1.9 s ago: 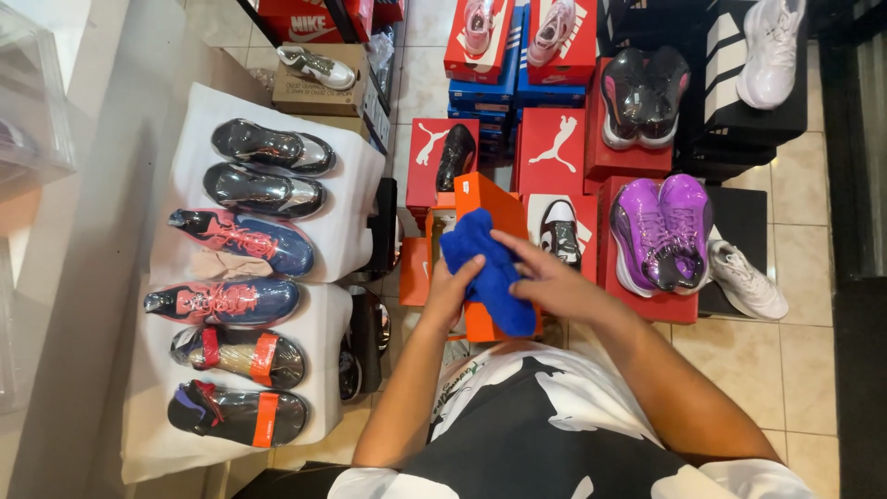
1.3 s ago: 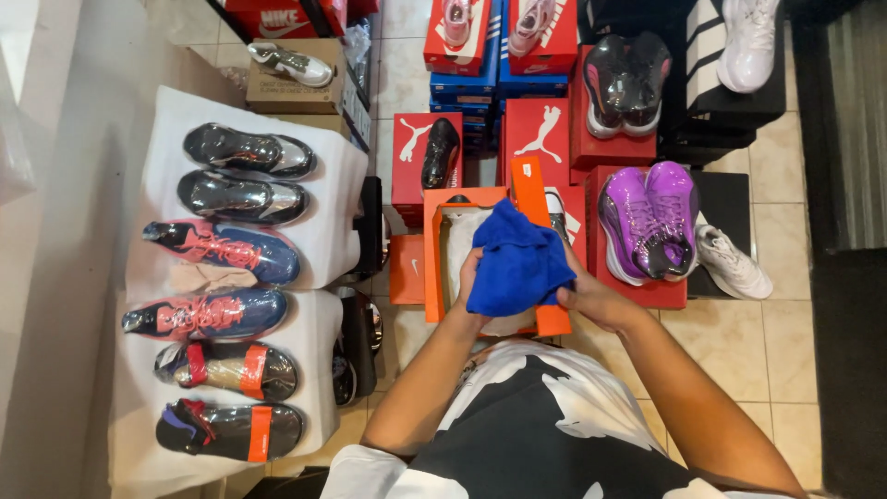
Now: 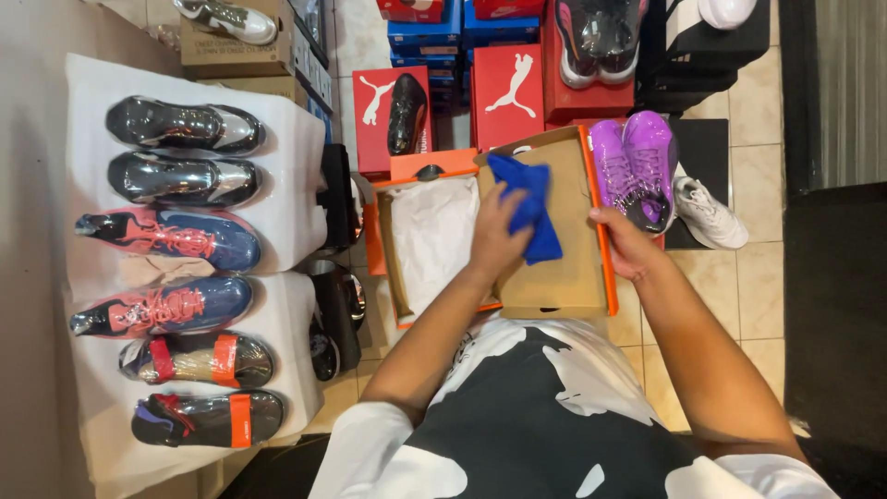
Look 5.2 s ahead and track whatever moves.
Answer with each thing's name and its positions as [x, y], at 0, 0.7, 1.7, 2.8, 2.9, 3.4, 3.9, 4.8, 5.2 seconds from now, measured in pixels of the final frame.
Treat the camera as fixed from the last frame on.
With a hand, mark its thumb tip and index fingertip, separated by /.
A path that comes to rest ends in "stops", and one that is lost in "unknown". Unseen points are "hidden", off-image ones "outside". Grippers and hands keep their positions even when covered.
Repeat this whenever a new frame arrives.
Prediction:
blue cloth: [527, 205] [532, 264] [561, 201] [527, 184] [553, 227] [535, 195] [398, 301] [428, 335] [433, 329]
orange Nike shoebox: [492, 236] [502, 238] [491, 246] [481, 246] [481, 241] [487, 240] [477, 248] [473, 231] [464, 232]
left hand: [530, 224]/[517, 194] [528, 300]/[528, 277] [570, 234]/[579, 209] [548, 214]/[551, 197] [561, 263]/[566, 247] [553, 227]/[555, 213] [399, 287]/[409, 290] [424, 292]/[424, 277] [434, 291]/[418, 266]
right hand: [590, 214]/[570, 211] [602, 217]/[577, 218] [589, 222]/[568, 220] [570, 214]/[546, 222] [571, 212]/[550, 219] [573, 215]/[566, 217] [524, 243]/[534, 202] [431, 231]/[447, 193] [466, 191]/[469, 166]

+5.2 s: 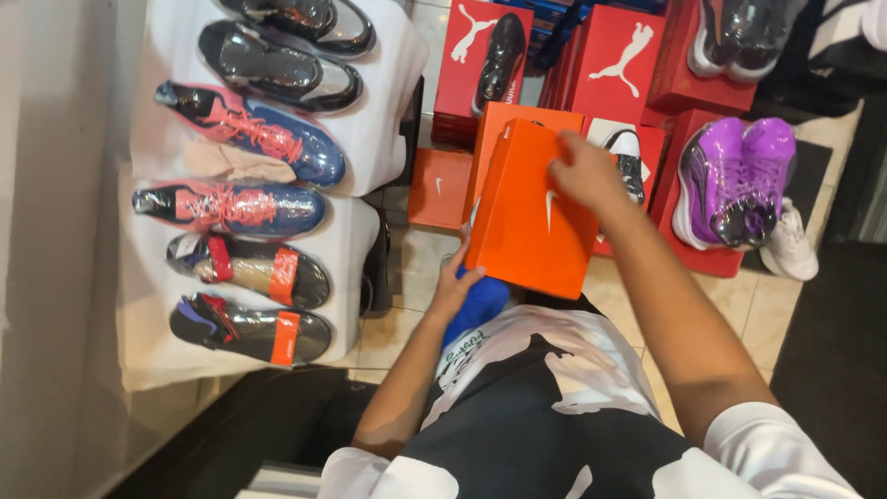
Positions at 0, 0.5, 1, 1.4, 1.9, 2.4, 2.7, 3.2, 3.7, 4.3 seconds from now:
blue cloth: [478, 301] [507, 297] [597, 267] [547, 290] [321, 370] [233, 384] [237, 378] [237, 380] [239, 391] [221, 367]
orange Nike shoebox: [534, 208] [564, 190] [688, 155] [589, 140] [200, 286] [125, 315] [121, 312] [130, 313] [133, 318] [121, 282]
left hand: [489, 264]/[473, 232] [496, 253]/[489, 227] [627, 236]/[604, 198] [552, 241]/[514, 211] [247, 367]/[251, 361] [129, 392]/[171, 368] [151, 380]/[177, 359] [149, 379]/[172, 363] [152, 383]/[177, 373] [142, 357]/[148, 350]
right hand: [549, 164]/[556, 136] [672, 114]/[653, 105] [738, 185]/[733, 158] [655, 172]/[645, 127] [260, 261]/[256, 233] [129, 281]/[153, 260] [102, 287]/[131, 254] [125, 271]/[142, 233] [131, 285]/[151, 246] [122, 256]/[153, 232]

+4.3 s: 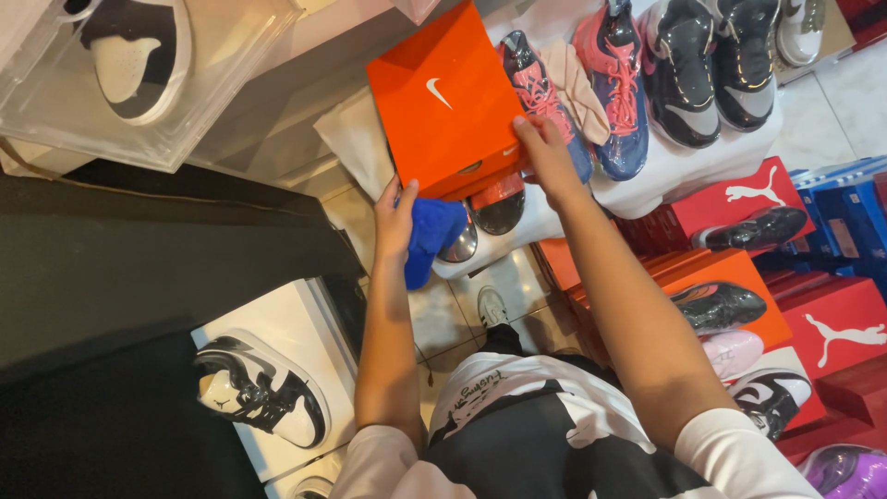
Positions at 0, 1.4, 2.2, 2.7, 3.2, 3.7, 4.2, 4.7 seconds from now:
blue cloth: [432, 236] [417, 256] [545, 321] [617, 291] [631, 302] [638, 303] [594, 299] [563, 309]
orange Nike shoebox: [446, 104] [443, 117] [459, 119] stops
orange Nike shoebox: [561, 261] [561, 261] [561, 261] [561, 261] [561, 261] [548, 306] [535, 308] [536, 320]
left hand: [420, 173]/[407, 162] [402, 198]/[393, 188] [518, 281]/[535, 280] [540, 312]/[536, 312] [544, 294]/[534, 296] [526, 305]/[519, 309] [508, 318]/[490, 312] [495, 335]/[474, 324]
right hand: [512, 117]/[520, 118] [501, 147]/[523, 123] [531, 323]/[549, 278] [608, 290]/[608, 268] [611, 295]/[608, 274] [603, 300]/[596, 279] [586, 304]/[579, 281] [546, 309]/[550, 283]

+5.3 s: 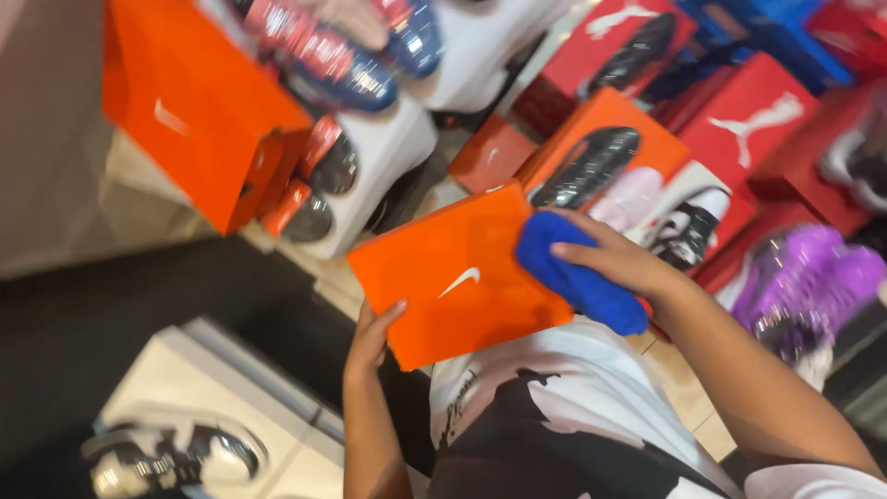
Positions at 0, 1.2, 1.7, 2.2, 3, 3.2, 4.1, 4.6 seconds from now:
blue cloth: [578, 272] [828, 331] [700, 289] [728, 271] [770, 214] [791, 157] [867, 237] [750, 308]
orange Nike shoebox: [462, 277] [856, 233] [868, 112] [866, 86] outside [855, 88] outside outside
black and white sneaker: [689, 229] [689, 229] [689, 229] [731, 196] [786, 146] [809, 98] [771, 83] [771, 83]
left hand: [411, 302]/[390, 275] [599, 235]/[559, 213] [648, 154]/[600, 149] [671, 132]/[606, 131] [691, 146]/[629, 141] [670, 170]/[629, 158] [695, 202]/[640, 192] [725, 220]/[663, 215]
right hand: [550, 250]/[542, 212] [823, 298]/[814, 257] [710, 230]/[704, 217] [730, 215]/[757, 222] [776, 157]/[804, 163] [801, 107]/[835, 110] [885, 174]/[876, 168] [749, 238]/[736, 236]

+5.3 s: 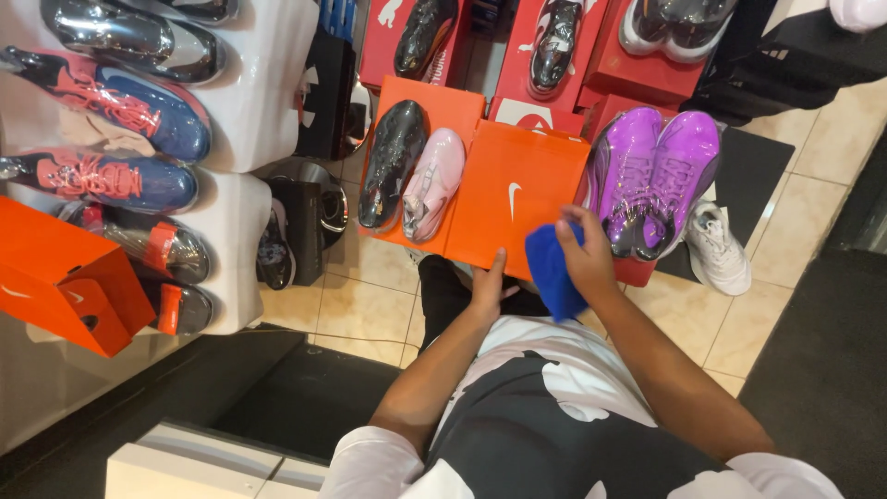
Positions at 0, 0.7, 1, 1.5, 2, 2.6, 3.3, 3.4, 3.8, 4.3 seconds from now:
blue cloth: [554, 269] [528, 161] [512, 162] [501, 212] [508, 232] [511, 239] [523, 241] [524, 241] [527, 248] [545, 183]
orange Nike shoebox: [516, 200] [508, 194] [513, 192] [514, 194] [514, 188] [493, 187] [492, 187] [493, 187] [489, 190] [457, 199]
left hand: [503, 240]/[484, 247] [473, 238]/[465, 235] [469, 236]/[459, 231] [472, 242]/[466, 233] [469, 239]/[466, 234] [452, 235]/[429, 219] [465, 213]/[447, 205] [465, 214]/[445, 205] [456, 218]/[436, 193] [400, 237]/[391, 190]
right hand: [556, 222]/[561, 207] [493, 160]/[502, 122] [479, 178]/[481, 129] [481, 235]/[465, 193] [481, 259]/[474, 221] [497, 233]/[546, 191] [514, 228]/[564, 194] [514, 229]/[565, 193] [518, 233]/[566, 197] [531, 178]/[559, 148]

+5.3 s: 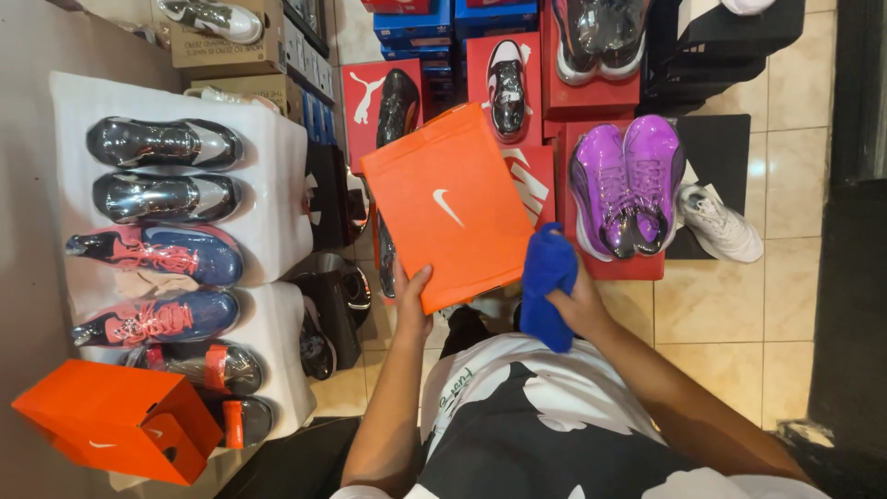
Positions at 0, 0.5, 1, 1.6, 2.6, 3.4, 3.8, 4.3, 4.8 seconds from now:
blue cloth: [549, 286] [534, 236] [556, 229] [573, 233] [527, 210] [548, 267] [527, 271] [487, 271] [492, 268]
orange Nike shoebox: [448, 208] [462, 202] [468, 195] [469, 202] [528, 284] [518, 226] [521, 222] [524, 236] [524, 238]
left hand: [431, 261]/[400, 240] [450, 241]/[425, 245] [454, 238]/[426, 243] [470, 260]/[427, 237] [486, 333]/[459, 283] [499, 262]/[463, 234] [497, 258]/[468, 234] [474, 262]/[459, 242] [464, 256]/[457, 247]
right hand: [543, 288]/[559, 239] [506, 283]/[534, 243] [531, 261]/[560, 223] [568, 235]/[594, 194] [496, 189]/[485, 169] [548, 257]/[548, 232] [525, 260]/[526, 237] [546, 269]/[547, 241] [538, 279]/[554, 267]

